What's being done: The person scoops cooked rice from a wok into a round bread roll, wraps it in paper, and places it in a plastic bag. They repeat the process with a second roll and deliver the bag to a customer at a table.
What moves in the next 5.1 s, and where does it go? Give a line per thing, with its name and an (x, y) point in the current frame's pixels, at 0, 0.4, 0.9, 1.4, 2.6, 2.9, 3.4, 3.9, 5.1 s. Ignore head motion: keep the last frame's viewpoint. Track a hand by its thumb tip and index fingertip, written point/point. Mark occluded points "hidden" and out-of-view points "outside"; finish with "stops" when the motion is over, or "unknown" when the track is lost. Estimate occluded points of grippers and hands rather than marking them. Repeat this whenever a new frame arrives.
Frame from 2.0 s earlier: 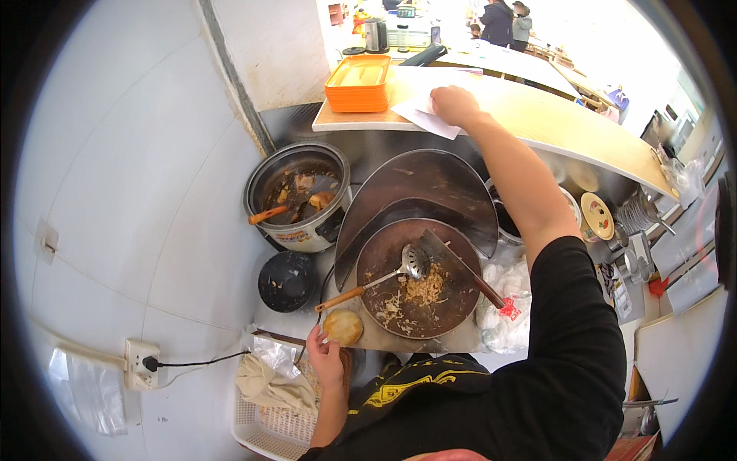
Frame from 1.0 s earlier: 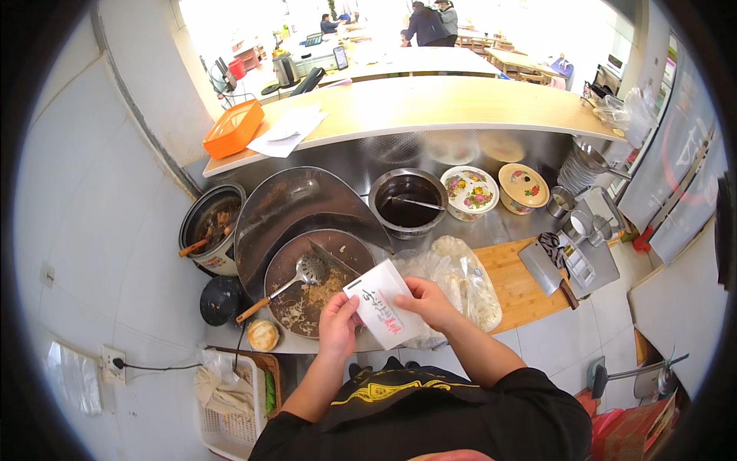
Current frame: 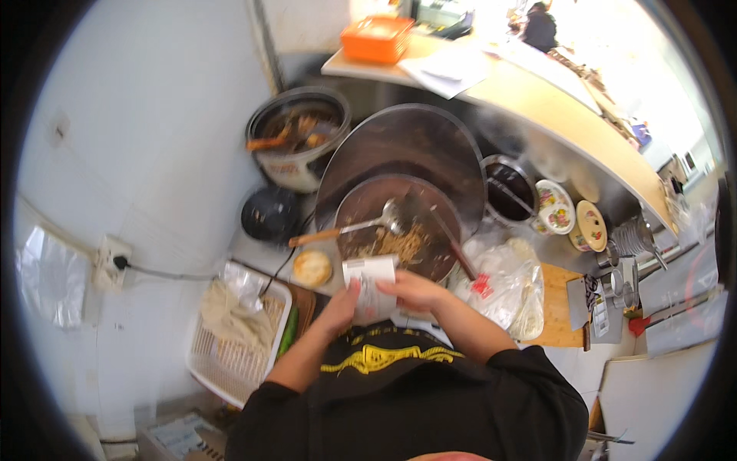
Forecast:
round golden bread roll: (312, 269) (312, 269) (310, 268) (314, 280) (274, 278) (289, 266) (472, 274) (563, 323) hidden
white printed paper sleeve: (368, 288) (315, 304) (291, 305) (283, 313) (265, 288) (276, 265) (467, 270) (557, 316) hidden
orange plastic tray: (377, 30) hidden hidden hidden (389, 28) (537, 63) (556, 311) (580, 305) hidden
left hand: (355, 277)/(371, 279) (299, 289)/(308, 283) (265, 304)/(273, 298) (256, 313)/(263, 306) (252, 272)/(268, 261) (272, 255)/(293, 234) (475, 257)/(486, 249) (567, 306)/(560, 296) (351, 319)/(352, 308)
right hand: (385, 278)/(365, 281) (323, 305)/(329, 318) (304, 265)/(312, 247) (310, 284)/(323, 260) (412, 33)/(409, 43) (560, 75)/(555, 87) (539, 331)/(536, 332) (579, 321)/(567, 319) (426, 81)/(439, 74)

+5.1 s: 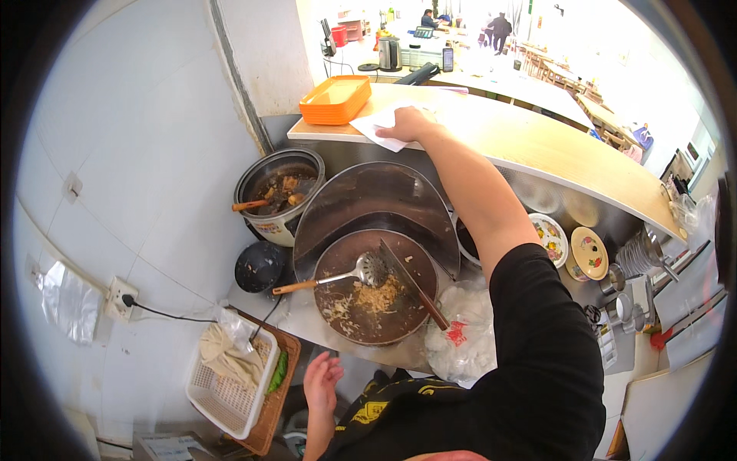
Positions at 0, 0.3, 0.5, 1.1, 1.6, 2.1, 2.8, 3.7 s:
white printed paper sleeve: (386, 122) (388, 121) (391, 121) (389, 120) outside outside outside hidden
left hand: (324, 364)/(327, 354) (308, 372)/(312, 364) (314, 378)/(317, 369) (380, 448)/(378, 442) outside/(375, 452) outside outside unknown
right hand: (383, 134)/(399, 125) (393, 119)/(398, 118) (405, 116)/(409, 112) (401, 113)/(403, 111) (426, 453)/(434, 457) outside outside unknown

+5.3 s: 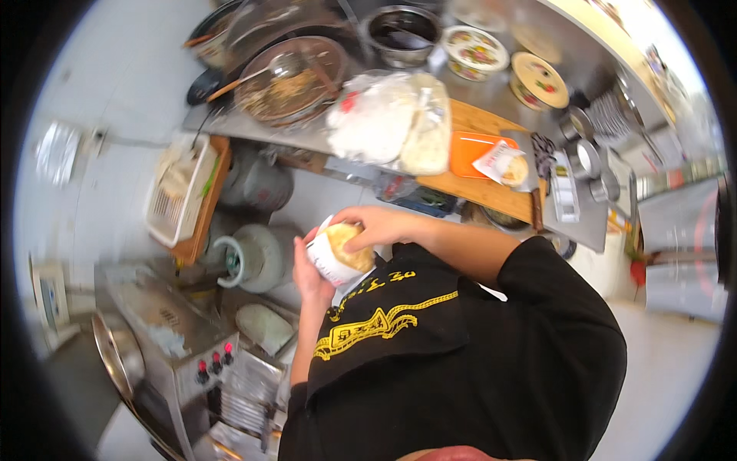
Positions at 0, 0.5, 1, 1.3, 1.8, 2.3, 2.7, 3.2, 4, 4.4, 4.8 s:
round golden bread roll: (514, 169) (514, 169) (514, 169) (521, 163) (591, 198) (639, 292) (666, 305) (685, 281) (699, 194) (685, 136) (665, 87)
round golden bread roll: (349, 247) (489, 157) (484, 175) (489, 171) (540, 196) (609, 289) (644, 307) (667, 283) (685, 198) (674, 144) (658, 95)
white printed paper sleeve: (495, 163) (495, 163) (495, 163) (521, 155) (569, 189) (632, 274) (660, 292) (679, 273) (692, 190) (678, 134) (658, 85)
white printed paper sleeve: (329, 260) (477, 154) (469, 170) (474, 174) (525, 201) (600, 293) (639, 308) (664, 288) (684, 203) (676, 150) (659, 101)
orange plastic tray: (481, 156) (481, 156) (482, 165) (480, 162) (547, 194) (611, 281) (647, 296) (672, 279) (690, 198) (679, 144) (662, 94)
printed door curtain: (679, 221) (679, 221) (679, 221) (679, 221) (679, 221) (679, 221) (679, 221) (679, 221) (682, 132) (650, 135) hidden
left hand: (295, 240)/(318, 228) (470, 150)/(473, 145) (472, 153)/(471, 147) (470, 156)/(469, 150) (521, 184)/(538, 181) (599, 277)/(605, 268) (640, 293)/(642, 291) (683, 248)/(681, 250) unknown
right hand: (343, 249)/(331, 228) (503, 160)/(509, 165) (457, 188)/(453, 190) (467, 192)/(461, 192) (531, 233)/(524, 232) (595, 309)/(591, 304) (635, 322)/(633, 318) (664, 301)/(663, 295) (687, 215)/(685, 210) (681, 160)/(677, 156) (665, 109)/(662, 106)

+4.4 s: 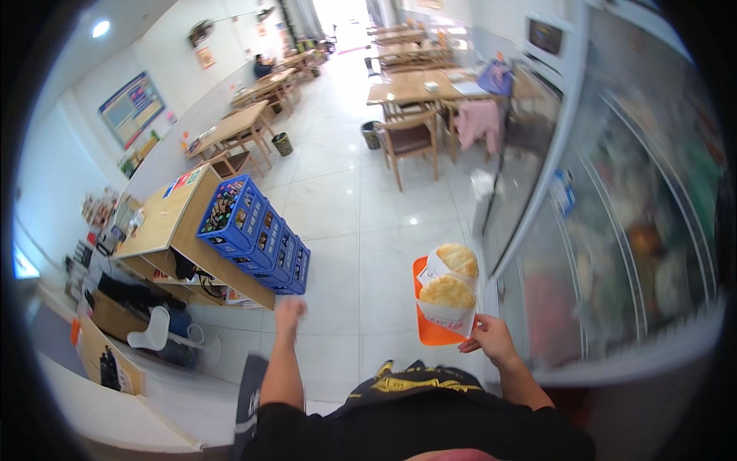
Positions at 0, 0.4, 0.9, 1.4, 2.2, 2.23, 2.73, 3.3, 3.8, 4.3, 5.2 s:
round golden bread roll: (456, 262) (389, 140) (356, 86) (332, 69) (320, 52) (319, 52) (318, 47) (316, 43) (314, 41) (308, 40) (292, 49)
round golden bread roll: (447, 296) (401, 175) (364, 111) (339, 84) (322, 62) (322, 62) (320, 54) (317, 48) (315, 45) (308, 43) (292, 51)
white printed paper sleeve: (435, 270) (376, 148) (348, 90) (327, 72) (316, 54) (316, 54) (315, 49) (313, 44) (312, 43) (306, 41) (290, 49)
white printed paper sleeve: (446, 318) (404, 192) (366, 122) (341, 90) (323, 68) (323, 68) (321, 59) (318, 52) (316, 49) (310, 47) (294, 55)
orange plastic tray: (439, 303) (395, 183) (361, 117) (337, 88) (322, 66) (322, 66) (319, 58) (317, 51) (315, 48) (309, 46) (293, 55)
left hand: (296, 305)/(299, 309) (339, 377)/(338, 379) (318, 158)/(319, 161) (309, 227)/(310, 232) (294, 140)/(293, 144) (293, 141)/(293, 145) (294, 96)/(293, 99) (296, 105)/(295, 107) (297, 68)/(297, 68) (293, 69)/(293, 70) (292, 73)/(292, 74)
right hand: (472, 331)/(464, 322) (426, 202)/(419, 200) (381, 129)/(377, 129) (351, 95)/(350, 96) (331, 71)/(330, 73) (330, 71)/(330, 72) (326, 62)/(326, 63) (324, 54)/(324, 56) (320, 51)/(320, 52) (314, 48)/(314, 49) (298, 57)/(297, 58)

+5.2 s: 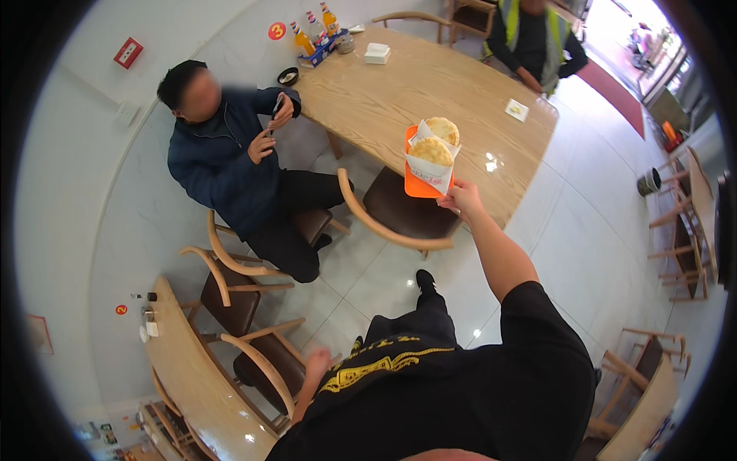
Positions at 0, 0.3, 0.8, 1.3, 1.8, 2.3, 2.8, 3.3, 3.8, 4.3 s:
round golden bread roll: (441, 133) (415, 92) (404, 83) (383, 117) hidden hidden hidden hidden hidden hidden
round golden bread roll: (431, 153) (409, 108) (401, 95) (388, 129) hidden hidden hidden hidden hidden hidden
white printed paper sleeve: (423, 135) (402, 104) (397, 92) hidden hidden hidden hidden hidden hidden hidden
white printed paper sleeve: (428, 173) (410, 128) (404, 113) (395, 129) (395, 129) hidden hidden hidden hidden hidden
orange plastic tray: (427, 164) (408, 123) (401, 111) (396, 123) (396, 123) hidden hidden hidden hidden hidden
left hand: (329, 353)/(329, 353) (349, 416)/(348, 418) (381, 425)/(381, 425) (404, 429)/(405, 427) outside outside outside outside outside outside
right hand: (448, 188)/(442, 183) (428, 146)/(423, 142) (424, 127)/(424, 129) (335, 248)/(341, 271) outside outside outside outside outside outside

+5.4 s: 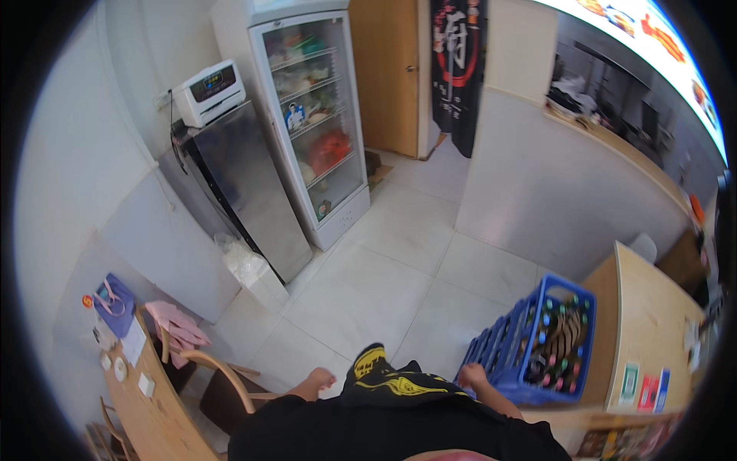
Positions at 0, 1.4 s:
left hand: (335, 379)/(332, 383) (509, 221)/(507, 220)
right hand: (461, 371)/(458, 374) (631, 229)/(630, 230)

